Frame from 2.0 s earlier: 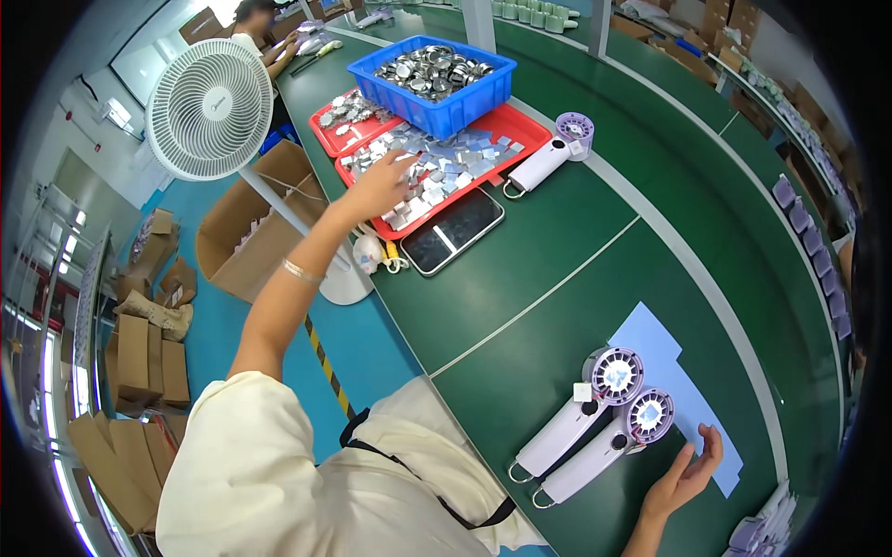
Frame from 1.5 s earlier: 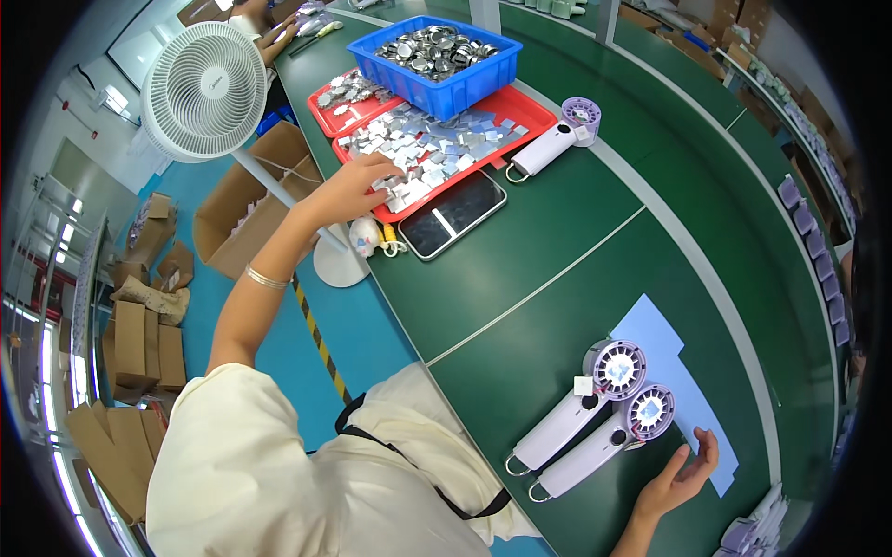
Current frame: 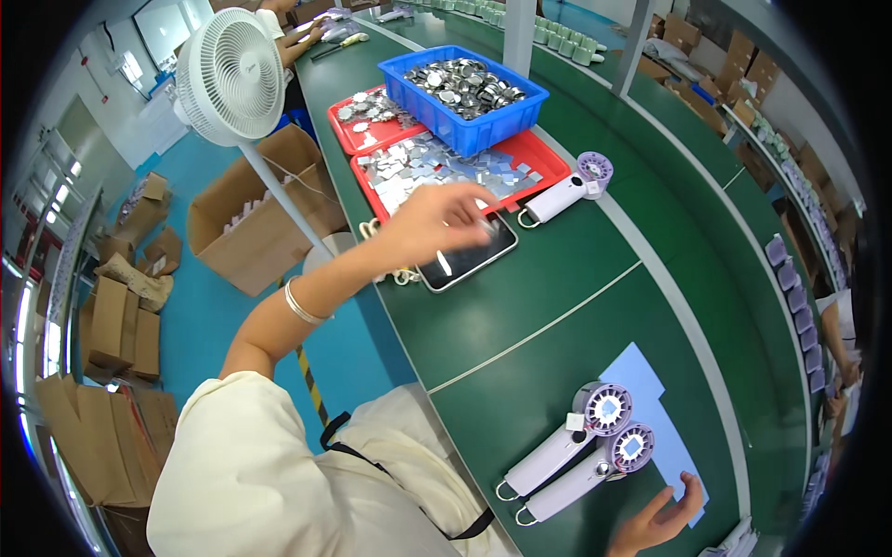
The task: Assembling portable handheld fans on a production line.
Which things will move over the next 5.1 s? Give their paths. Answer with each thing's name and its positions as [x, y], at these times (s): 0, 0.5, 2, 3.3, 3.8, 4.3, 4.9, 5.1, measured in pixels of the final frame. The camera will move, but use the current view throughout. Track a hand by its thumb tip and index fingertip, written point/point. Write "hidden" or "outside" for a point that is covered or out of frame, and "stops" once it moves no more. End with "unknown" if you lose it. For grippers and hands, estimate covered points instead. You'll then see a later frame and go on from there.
small square metal plate: hidden hidden hidden hidden hidden [638, 427] [612, 414] [607, 413]
left hand: [483, 240]/[491, 207] [588, 479]/[640, 461] [546, 502]/[554, 502] [548, 500]/[552, 497] [597, 499]/[634, 471] [619, 445]/[654, 401] [581, 444]/[628, 392] [586, 437]/[631, 393]
right hand: [671, 487]/[694, 475] [597, 490]/[605, 473] [623, 460]/[639, 442] [627, 453]/[638, 439] [675, 459]/[704, 441] [622, 447]/[644, 425] [608, 428]/[622, 406] [604, 428]/[616, 407]

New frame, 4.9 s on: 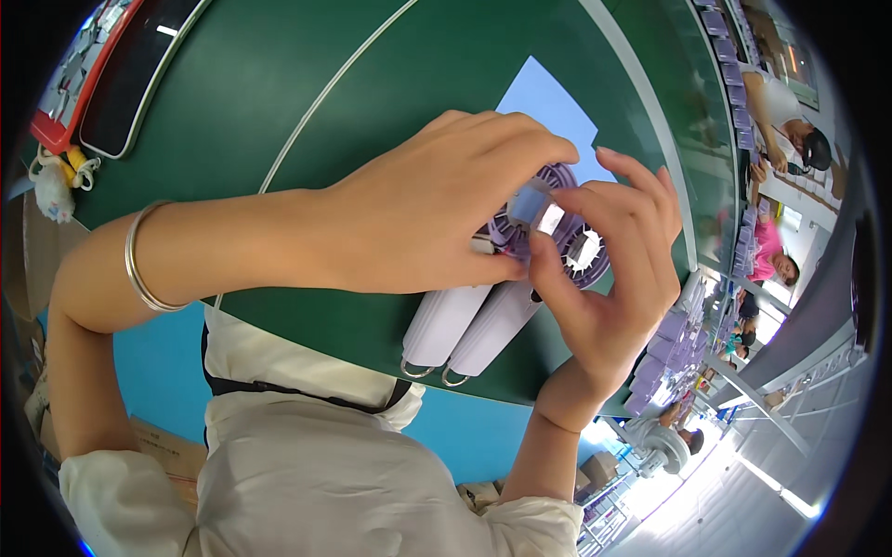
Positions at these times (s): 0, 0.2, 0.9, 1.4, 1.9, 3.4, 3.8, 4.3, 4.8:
small square metal plate: [549, 217] [542, 215] [542, 215] [530, 205] [505, 209] stops
blue square thermal pad: hidden hidden hidden hidden hidden [596, 157] [604, 254] [565, 252] [570, 248]
left hand: [502, 264]/[566, 166] [507, 251]/[573, 169] [502, 248]/[577, 168] [500, 252]/[580, 170] [488, 364]/[528, 367] [466, 359]/[491, 330] [460, 357]/[487, 330] stops
right hand: [542, 234]/[566, 202] [535, 231]/[553, 201] [537, 227]/[551, 195] [537, 225]/[549, 200] [643, 243]/[656, 227] [610, 159]/[612, 154] [610, 263]/[627, 255] [576, 254]/[599, 245] [580, 249]/[607, 242]

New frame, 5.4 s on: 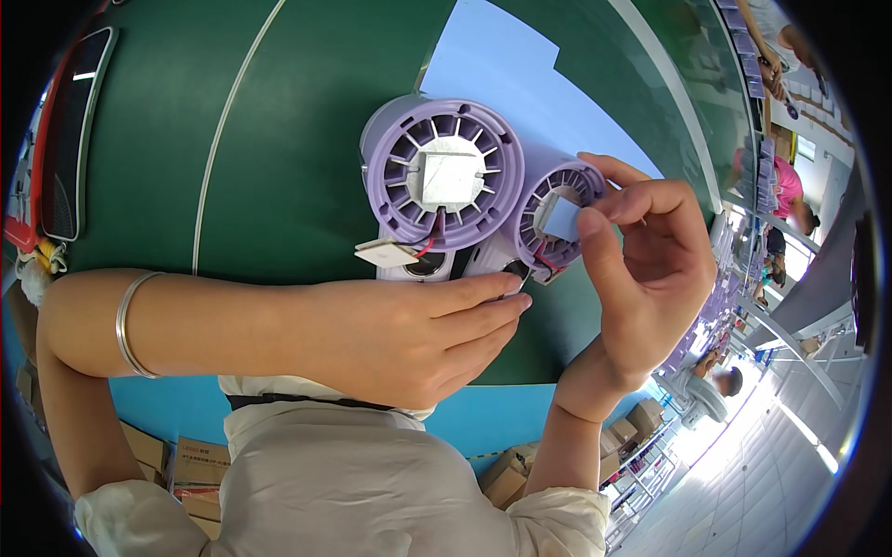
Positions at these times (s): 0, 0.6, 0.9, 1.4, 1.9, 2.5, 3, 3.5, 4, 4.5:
blue square thermal pad: hidden hidden hidden hidden hidden [566, 69] [644, 102] [450, 194] [451, 186] [449, 183]
right hand: [584, 219]/[616, 212] [567, 224]/[594, 200] [581, 207]/[618, 171] [637, 129]/[637, 103] [546, 79]/[567, 58] [570, 71]/[576, 66] [660, 117]/[670, 102] [499, 192]/[520, 168] [505, 178]/[533, 155] [502, 175]/[528, 151]

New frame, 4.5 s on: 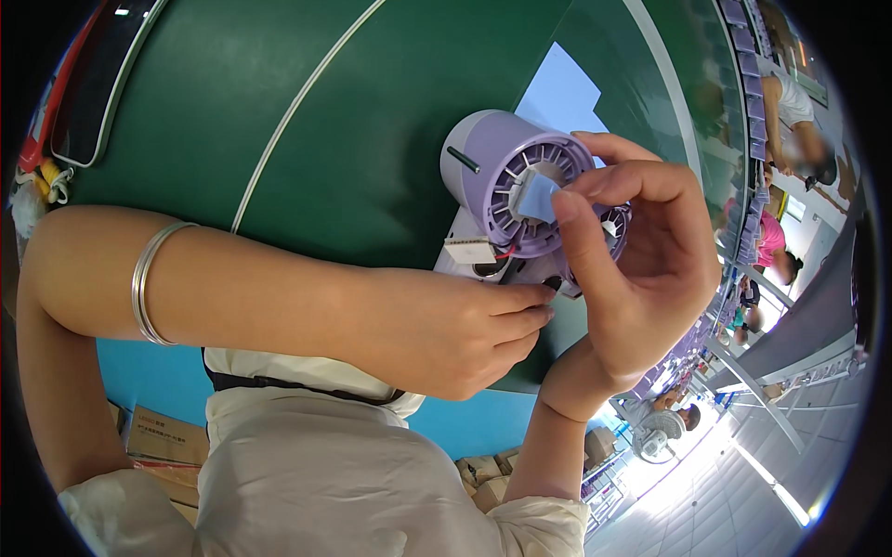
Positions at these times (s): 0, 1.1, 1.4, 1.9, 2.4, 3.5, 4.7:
white wired cooling chip: [580, 290] [580, 290] [586, 293] [606, 310] [610, 306] [596, 262] [611, 252]
left hand: [471, 349]/[504, 321] [461, 337]/[493, 321] [467, 323]/[511, 324] [520, 241]/[566, 250] [539, 272]/[579, 269] [479, 345]/[493, 324] [478, 341]/[495, 322]
right hand: [559, 198]/[594, 185] [549, 279]/[585, 259] [534, 276]/[572, 261] [552, 290]/[595, 268] [577, 285]/[597, 276] [566, 257]/[609, 247] [581, 244]/[607, 269]

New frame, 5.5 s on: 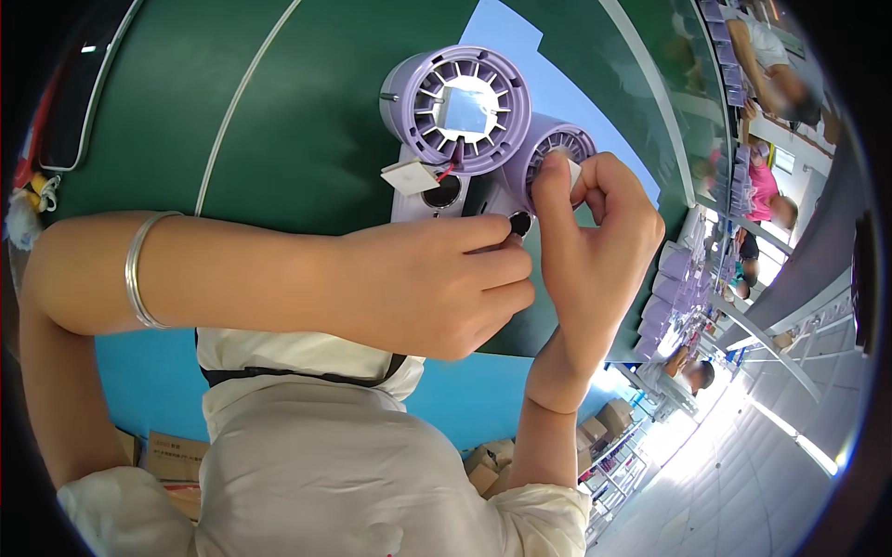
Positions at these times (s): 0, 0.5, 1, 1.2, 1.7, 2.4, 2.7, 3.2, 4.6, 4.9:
white wired cooling chip: [410, 177] [468, 172] [536, 170] [530, 166] [534, 173] [526, 165] [525, 153] [514, 128] [515, 120] [442, 125]
left hand: [455, 293]/[459, 280] [483, 200]/[500, 176] [440, 143]/[482, 138] [472, 155]/[475, 138] [483, 175]/[471, 161] [470, 161]/[450, 152] [484, 167]/[520, 115] [464, 181]/[529, 78] [465, 167]/[553, 80] [466, 188]/[587, 75]
right hand: [542, 165]/[573, 208] [466, 230]/[522, 193] [509, 191]/[517, 158] [529, 175]/[534, 149] [516, 178]/[530, 151] [497, 169]/[539, 150] [506, 162]/[542, 134] [515, 154]/[530, 107] [482, 129]/[534, 164] [527, 200]/[602, 141]

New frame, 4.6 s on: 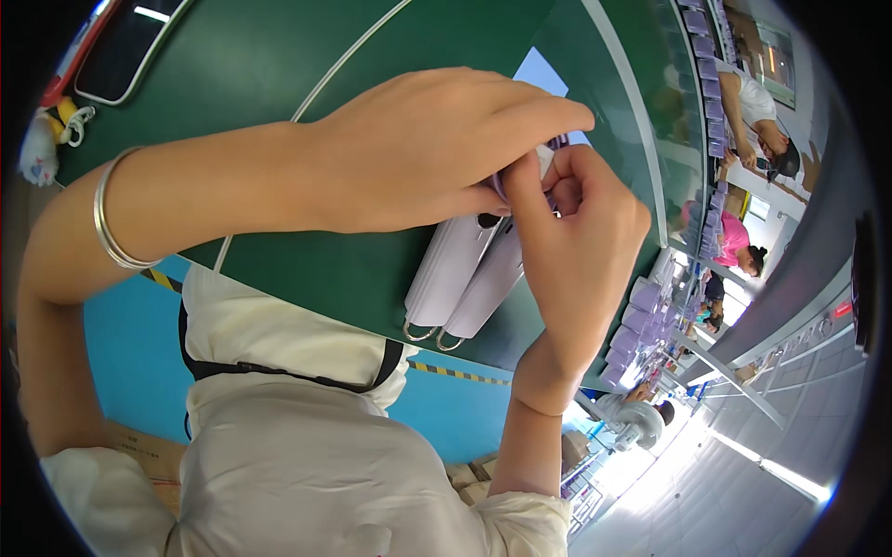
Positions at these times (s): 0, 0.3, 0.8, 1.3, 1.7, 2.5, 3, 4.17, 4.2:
blue square thermal pad: hidden hidden hidden hidden [555, 101] [559, 231] [548, 217] [555, 215] [556, 215]
white wired cooling chip: [544, 160] [485, 154] stops
left hand: [491, 192]/[577, 133] [491, 209]/[607, 135] [441, 317]/[467, 311] [429, 323]/[454, 310] [434, 326]/[453, 310] [436, 333]/[454, 311] [431, 333]/[456, 311] unknown
right hand: [512, 162]/[548, 197] [537, 226]/[604, 184] [556, 201]/[599, 158] [533, 113]/[554, 96] [562, 99]/[565, 98] [570, 224]/[590, 213] [562, 207]/[581, 200] [554, 211]/[586, 194] [555, 212]/[588, 193]

